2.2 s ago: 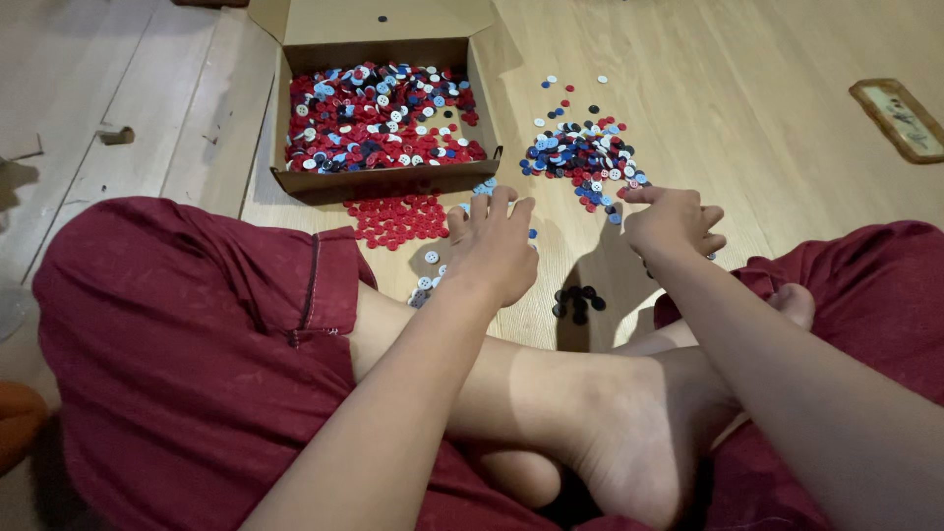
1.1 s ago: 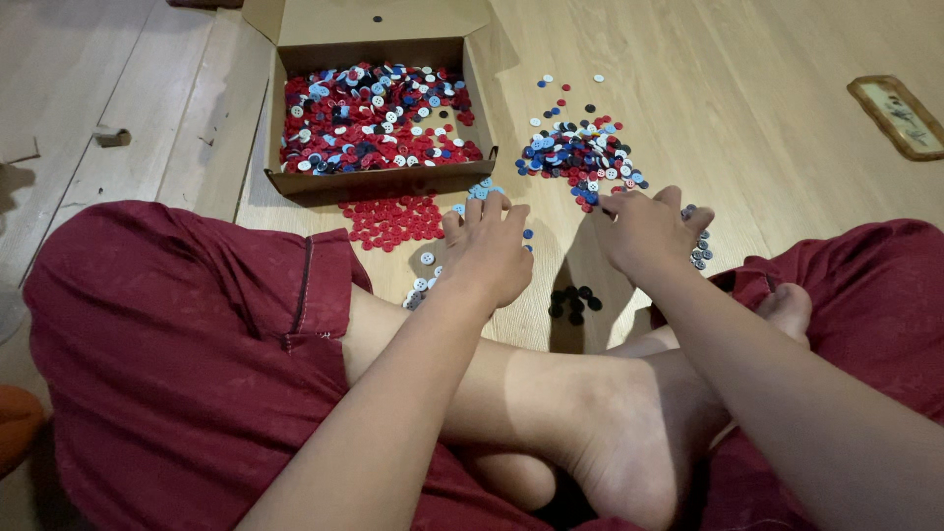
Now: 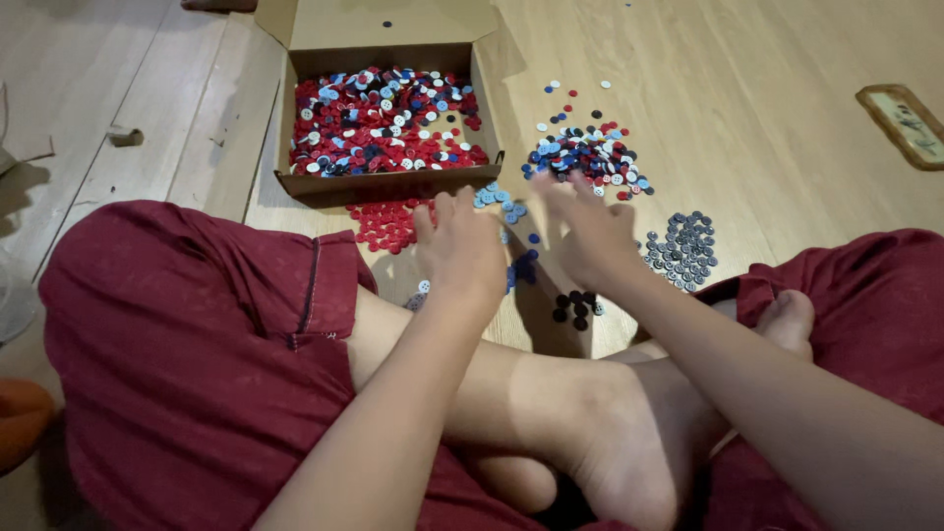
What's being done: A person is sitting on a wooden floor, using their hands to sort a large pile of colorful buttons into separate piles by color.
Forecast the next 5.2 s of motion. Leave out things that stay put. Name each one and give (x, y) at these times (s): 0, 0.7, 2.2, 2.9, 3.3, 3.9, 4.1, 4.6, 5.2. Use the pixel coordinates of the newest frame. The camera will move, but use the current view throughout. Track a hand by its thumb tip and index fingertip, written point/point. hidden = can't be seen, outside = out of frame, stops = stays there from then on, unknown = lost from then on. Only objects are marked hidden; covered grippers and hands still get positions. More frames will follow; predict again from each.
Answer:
red button: hidden hidden hidden (499, 245) (499, 224) (489, 221) (478, 222) (458, 214) (458, 214)
left hand: (480, 249)/(486, 231) (474, 262)/(486, 215) (500, 276)/(541, 238) (473, 236)/(472, 227) (519, 280)/(510, 249) (500, 287)/(502, 234) (496, 286)/(493, 237) (462, 245)/(439, 207) (471, 268)/(472, 209)
right hand: (580, 228)/(537, 193) (509, 243)/(499, 217) (573, 240)/(554, 218) (543, 244)/(513, 255) (615, 227)/(616, 205) (588, 233)/(588, 216) (591, 234)/(592, 221) (570, 233)/(549, 234) (567, 243)/(536, 241)

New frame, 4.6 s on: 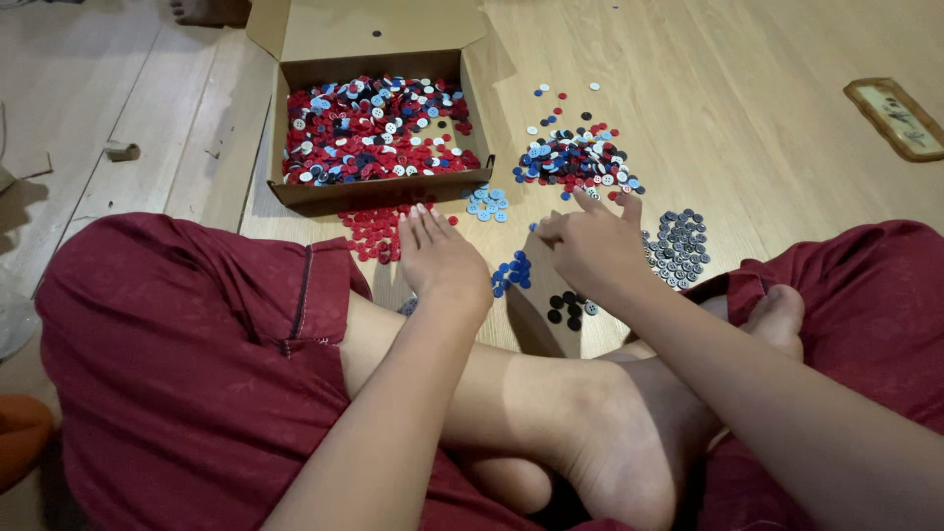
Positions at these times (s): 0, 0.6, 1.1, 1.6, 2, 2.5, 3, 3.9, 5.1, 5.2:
dark blue button: (534, 227) (519, 237) (522, 241) (524, 246) (518, 259) hidden hidden hidden hidden hidden
left hand: (456, 250)/(433, 214) (464, 273)/(465, 215) (499, 276)/(520, 231) (504, 290)/(479, 208) (502, 293)/(473, 198) (534, 287)/(490, 196) (535, 274)/(495, 203) (515, 260)/(497, 217) (509, 267)/(503, 233) (509, 266)/(503, 233)
right hand: (561, 236)/(542, 238) (559, 246)/(529, 244) (562, 236)/(542, 226) (545, 251)/(539, 249) (595, 240)/(592, 204) (606, 232)/(593, 211) (612, 237)/(604, 203) (603, 252)/(608, 215) (602, 224)/(624, 197) (608, 220)/(627, 197)

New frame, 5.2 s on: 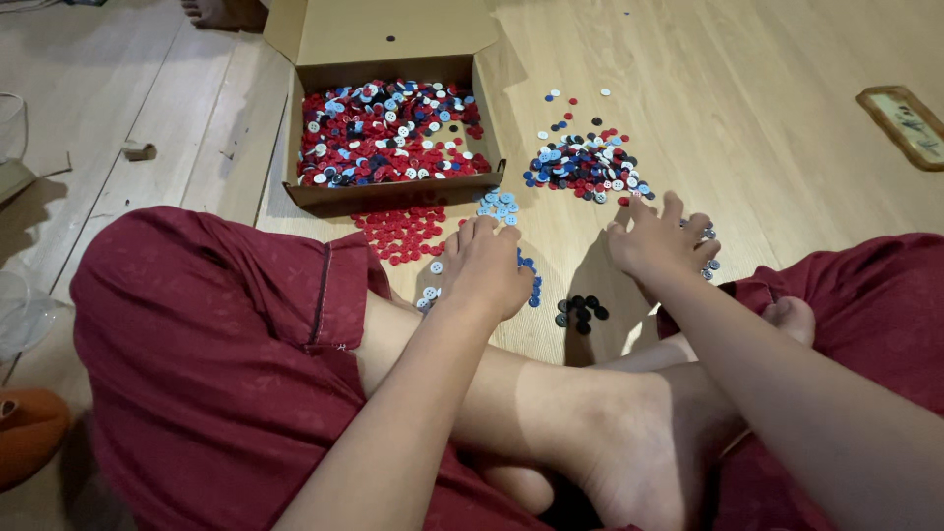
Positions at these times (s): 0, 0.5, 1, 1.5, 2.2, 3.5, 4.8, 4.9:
red button: (624, 202) (624, 202) (624, 202) (624, 202) (463, 226) hidden hidden hidden
left hand: (519, 270)/(513, 237) (519, 270)/(516, 240) (481, 248)/(463, 211) (484, 262)/(482, 240) (468, 297)/(489, 226) (507, 271)/(510, 207) (497, 261)/(489, 235) (500, 261)/(491, 230)
right hand: (618, 226)/(637, 203) (608, 233)/(627, 196) (617, 235)/(613, 226) (576, 233)/(545, 201) (578, 239)/(570, 192) (607, 242)/(603, 207) (606, 234)/(594, 196) (602, 232)/(599, 191)

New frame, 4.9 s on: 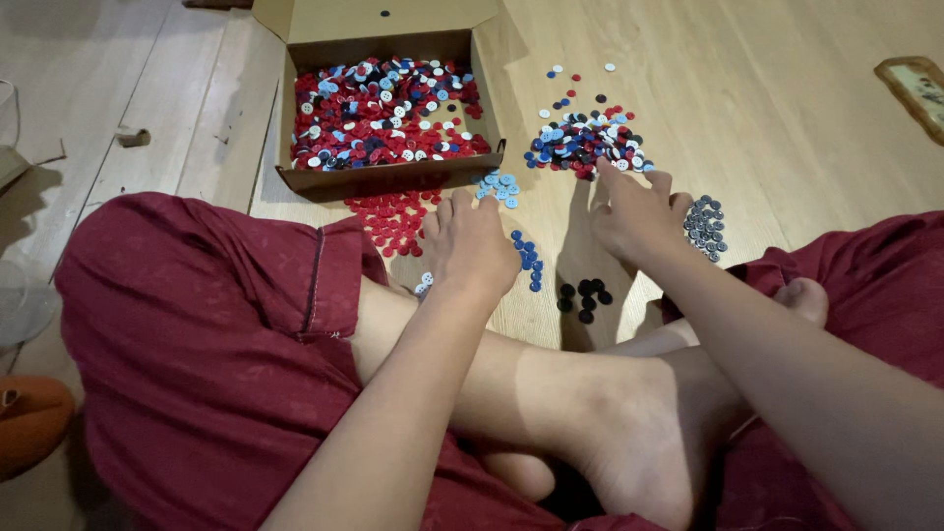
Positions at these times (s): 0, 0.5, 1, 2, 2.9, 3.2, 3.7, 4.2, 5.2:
white button: hidden (548, 191) (543, 182) (543, 182) (543, 182) (543, 182) (533, 221) (454, 266) hidden
left hand: (499, 243)/(490, 211) (522, 237)/(537, 213) (522, 240)/(532, 222) (475, 230)/(470, 217) (447, 247)/(442, 204) (441, 257)/(442, 195) (408, 203)/(399, 175) (417, 208)/(417, 187) (444, 243)/(424, 215)
right hand: (606, 213)/(602, 170) (571, 216)/(556, 185) (569, 211)/(565, 188) (541, 253)/(501, 226) (588, 217)/(559, 203) (552, 211)/(542, 183) (572, 227)/(550, 228) (534, 258)/(473, 263) (562, 231)/(523, 201)

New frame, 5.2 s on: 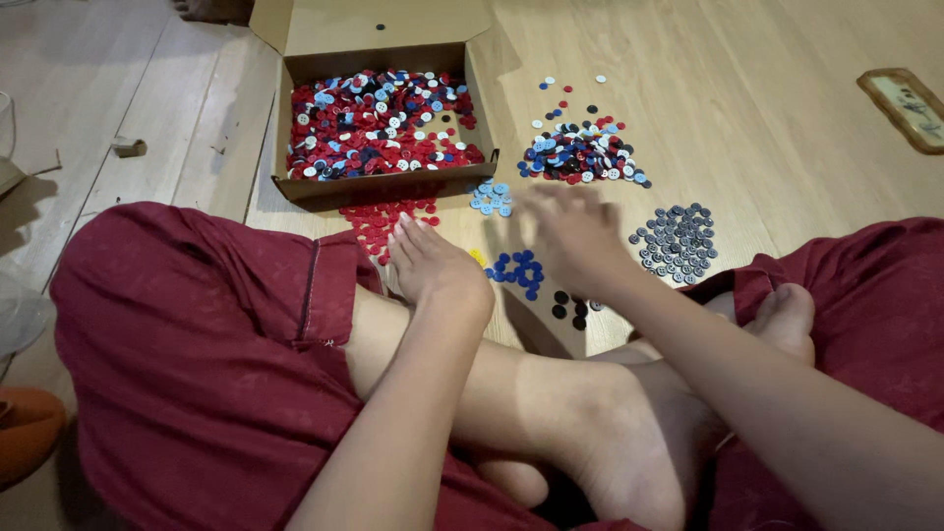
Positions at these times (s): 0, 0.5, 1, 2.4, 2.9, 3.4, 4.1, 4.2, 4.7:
left hand: (438, 250)/(418, 223) (497, 257)/(508, 207) (482, 253)/(476, 217) (454, 286)/(452, 215) (462, 268)/(453, 197) (486, 263)/(471, 194) (481, 261)/(476, 194) stops
right hand: (554, 239)/(516, 209) (586, 224)/(578, 185) (560, 221)/(552, 202) (613, 212)/(636, 189) (603, 213)/(609, 206) (618, 206)/(642, 180) (592, 214)/(598, 183) (590, 213)/(592, 187) (592, 205)/(594, 193)

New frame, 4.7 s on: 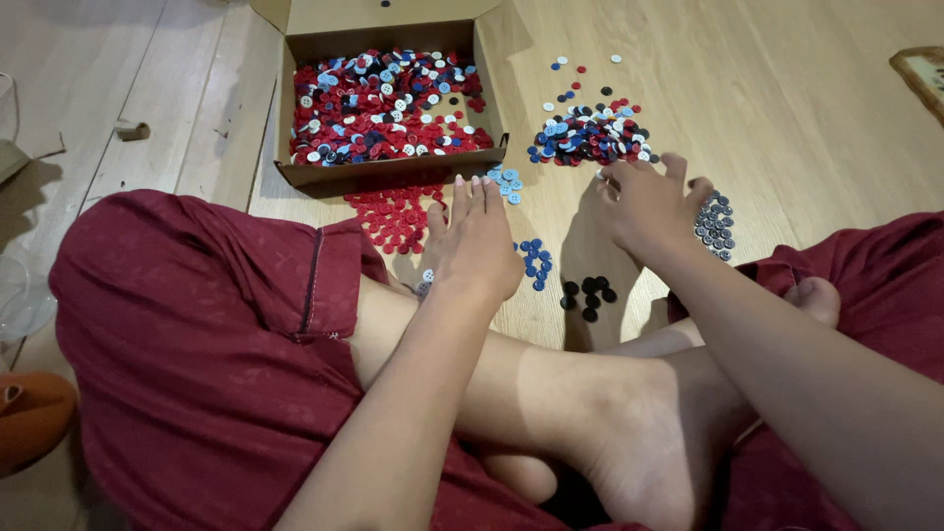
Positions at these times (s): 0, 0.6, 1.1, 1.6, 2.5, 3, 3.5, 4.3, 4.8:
white button: hidden hidden hidden (552, 205) (473, 226) hidden hidden hidden hidden
white button: (602, 173) (602, 175) (584, 187) (565, 199) hidden hidden hidden hidden hidden
light blue button: hidden hidden hidden hidden (617, 192) (617, 192) (614, 194) (529, 188) (529, 188)
left hand: (492, 251)/(487, 184) (490, 250)/(486, 184) (497, 249)/(490, 185) (505, 254)/(489, 195) (411, 201)/(397, 166) (437, 209)/(433, 180) (487, 248)/(485, 218) (506, 244)/(496, 216) (500, 239)/(500, 211)
right hand: (606, 192)/(607, 179) (611, 187)/(606, 180) (593, 196)/(586, 192) (614, 188)/(592, 164) (513, 263)/(477, 222) (549, 247)/(487, 248) (619, 201)/(612, 197) (580, 200)/(551, 156) (581, 204)/(568, 173)

